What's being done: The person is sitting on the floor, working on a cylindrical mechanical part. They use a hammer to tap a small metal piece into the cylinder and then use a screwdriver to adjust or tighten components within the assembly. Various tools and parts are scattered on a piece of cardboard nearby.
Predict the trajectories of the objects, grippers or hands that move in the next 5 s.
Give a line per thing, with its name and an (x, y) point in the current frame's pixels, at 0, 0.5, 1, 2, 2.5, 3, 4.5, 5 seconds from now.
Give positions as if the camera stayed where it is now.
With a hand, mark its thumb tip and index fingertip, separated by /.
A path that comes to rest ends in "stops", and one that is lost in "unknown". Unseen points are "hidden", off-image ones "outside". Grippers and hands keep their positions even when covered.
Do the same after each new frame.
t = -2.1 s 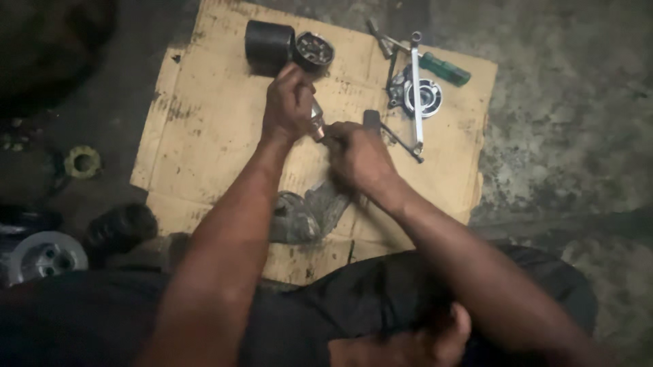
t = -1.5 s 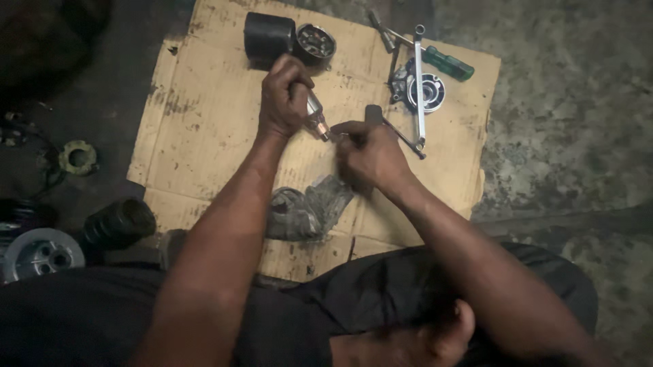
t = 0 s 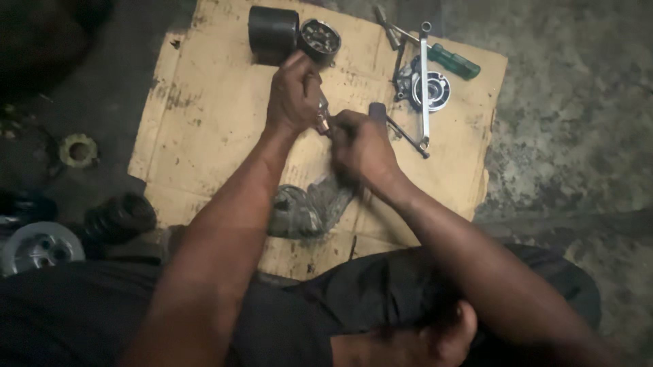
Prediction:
left hand: (309, 74)/(311, 76) (307, 77)/(311, 78) (302, 78)/(305, 73) (310, 79)/(304, 77) (325, 80)/(320, 86) (323, 77)/(321, 81) (321, 75)/(324, 76) (321, 76)/(320, 86)
right hand: (339, 133)/(332, 129) (345, 146)/(343, 139) (344, 139)/(342, 130) (342, 136)/(336, 129) (343, 139)/(336, 131) (341, 138)/(336, 132) (344, 142)/(337, 132) (350, 163)/(341, 143)

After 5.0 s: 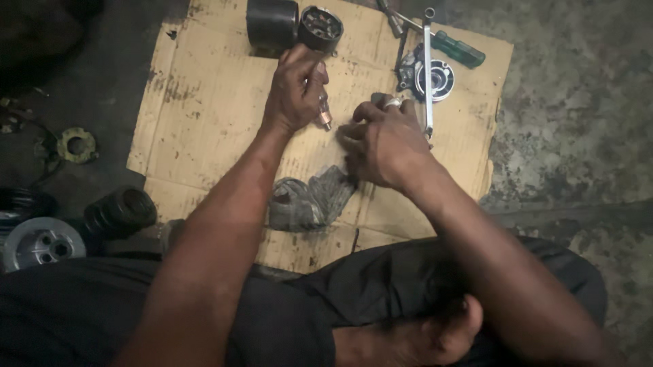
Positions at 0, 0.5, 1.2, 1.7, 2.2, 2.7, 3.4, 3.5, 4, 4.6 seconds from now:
motor armature with copper commutator: (320, 100) (321, 95) (320, 96) (336, 77) (315, 94) (282, 66) (327, 126) (334, 92) (298, 135) (274, 81)
dirty grey rag: (311, 200) (317, 144) (313, 140) (357, 97) (339, 130) (329, 59) (322, 169) (347, 110) (330, 196) (322, 171)
left hand: (321, 68)/(320, 79) (319, 63)/(319, 76) (316, 63)/(317, 77) (325, 29)/(314, 23) (240, 29)/(285, 59) (192, 3)/(244, 45) (343, 65)/(334, 112) (303, 24)/(320, 63) (263, 63)/(265, 142) (210, 48)/(238, 62)
right hand: (350, 158)/(341, 138) (328, 132)/(330, 108) (328, 138)/(324, 115) (348, 100)/(361, 69) (341, 78)/(323, 85) (337, 115)/(343, 43) (324, 179)/(315, 165) (330, 130)/(335, 109) (318, 214)/(314, 209) (395, 109)/(401, 96)

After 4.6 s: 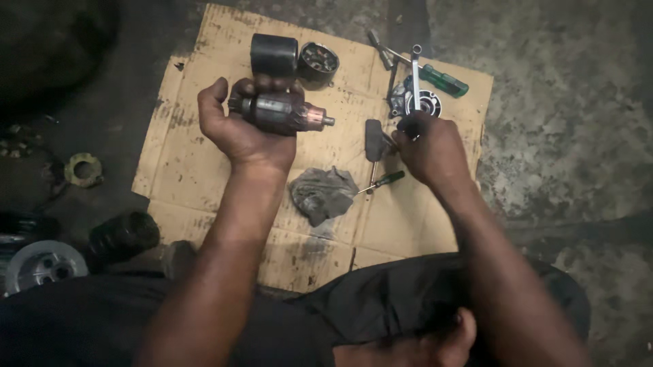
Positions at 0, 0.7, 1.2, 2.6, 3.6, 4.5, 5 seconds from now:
motor armature with copper commutator: (278, 112) (284, 118) (289, 121) (282, 117) (286, 118) stops
dark piece of sandpaper: (373, 140) (359, 121) (360, 120) (336, 127) (337, 136) (320, 140) (327, 146)
left hand: (217, 82)/(243, 95) (229, 76)/(254, 92) (236, 70)/(258, 94) (232, 75)/(251, 93) (233, 75)/(249, 94) (239, 80)/(253, 94) (242, 64)/(258, 88)
right hand: (392, 137)/(398, 125) (345, 110)/(342, 104) (388, 93)/(333, 103) (320, 140)/(336, 105) (333, 133)/(327, 118) (315, 150)/(319, 133) (323, 161)/(329, 148)

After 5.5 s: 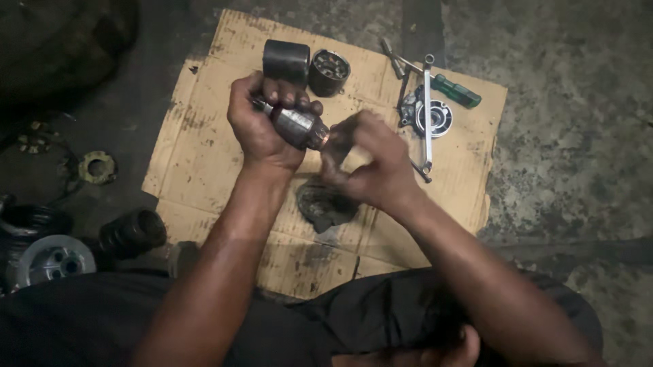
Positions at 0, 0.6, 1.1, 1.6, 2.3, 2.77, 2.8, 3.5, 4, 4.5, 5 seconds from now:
motor armature with copper commutator: (296, 125) (301, 124) (298, 117) (297, 121) (300, 121) (302, 125) (303, 124) (301, 119) (303, 117) (304, 111) (296, 122)
dark piece of sandpaper: (338, 145) (335, 160) (337, 137) (339, 141) (340, 141) (346, 141) (343, 145) (348, 139) (342, 152) (342, 134) (332, 146)
left hand: (253, 71)/(269, 97) (254, 62)/(273, 90) (253, 67)/(270, 90) (250, 65)/(268, 92) (245, 64)/(265, 95) (246, 69)/(267, 97) (248, 69)/(268, 97) (247, 59)/(273, 87) (250, 50)/(276, 81) (250, 63)/(275, 88) (246, 65)/(271, 92)
right hand: (334, 154)/(340, 144) (340, 130)/(336, 130) (329, 148)/(337, 136) (339, 131)/(341, 128) (341, 134)/(345, 120) (337, 144)/(343, 134) (333, 153)/(342, 135) (327, 140)/(344, 132) (339, 121)/(334, 129) (337, 123)/(343, 127) (335, 159)/(340, 149)

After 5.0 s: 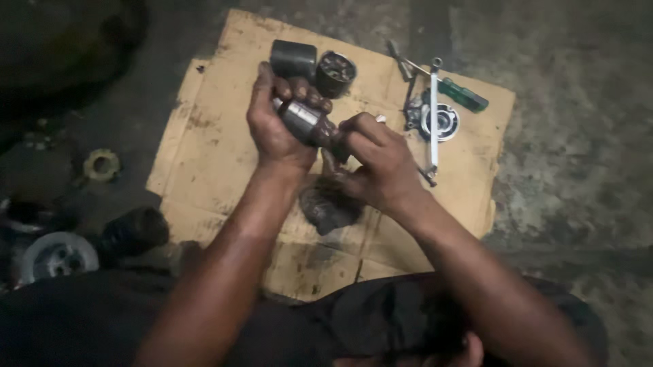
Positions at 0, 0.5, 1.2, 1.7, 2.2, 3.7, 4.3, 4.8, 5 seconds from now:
motor armature with copper commutator: (305, 122) (306, 122) (310, 118) (305, 121) (292, 119) (321, 122) (324, 124) (323, 117) (324, 116)
dark piece of sandpaper: (341, 147) (343, 146) (347, 141) (344, 145) (339, 143) (360, 142) (363, 156) (368, 139) (362, 150)
left hand: (258, 65)/(282, 92) (259, 64)/(284, 90) (263, 67)/(286, 89) (260, 66)/(282, 88) (252, 75)/(275, 95) (276, 65)/(299, 90) (275, 62)/(298, 93) (270, 52)/(301, 86) (270, 57)/(301, 87)
right hand: (343, 160)/(349, 150) (334, 148)/(345, 140) (335, 150)/(345, 142) (329, 160)/(349, 149) (332, 158)/(344, 144) (353, 153)/(359, 134) (360, 125)/(358, 127) (354, 136)/(364, 131) (359, 127)/(362, 129)

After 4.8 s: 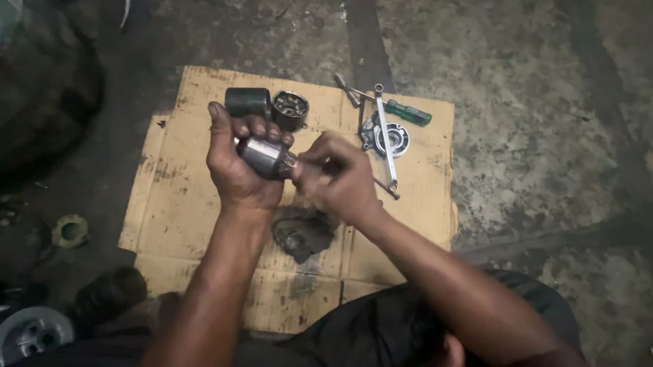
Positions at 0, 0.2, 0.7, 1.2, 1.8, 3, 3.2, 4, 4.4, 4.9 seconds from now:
motor armature with copper commutator: (265, 158) (267, 156) (260, 158) (264, 160) (263, 158) (263, 159) (261, 168) (249, 151) (250, 153) (282, 153)
dark piece of sandpaper: (311, 171) (308, 182) (299, 177) (303, 177) (305, 179) (299, 182) (299, 193) (306, 170) (302, 182) (323, 166)
left hand: (204, 109)/(241, 133) (206, 112)/(240, 134) (206, 112)/(239, 132) (209, 114)/(241, 137) (207, 110)/(239, 134) (197, 107)/(238, 127) (195, 115)/(229, 137) (176, 114)/(213, 133) (180, 108)/(217, 129) (232, 123)/(256, 126)
right hand: (298, 170)/(306, 164) (302, 162)/(306, 163) (293, 187)/(299, 174) (290, 178)/(301, 168) (296, 161)/(301, 168) (289, 192)/(297, 176) (296, 163)/(294, 168) (291, 177)/(297, 156) (299, 168)/(300, 171) (315, 156)/(305, 148)

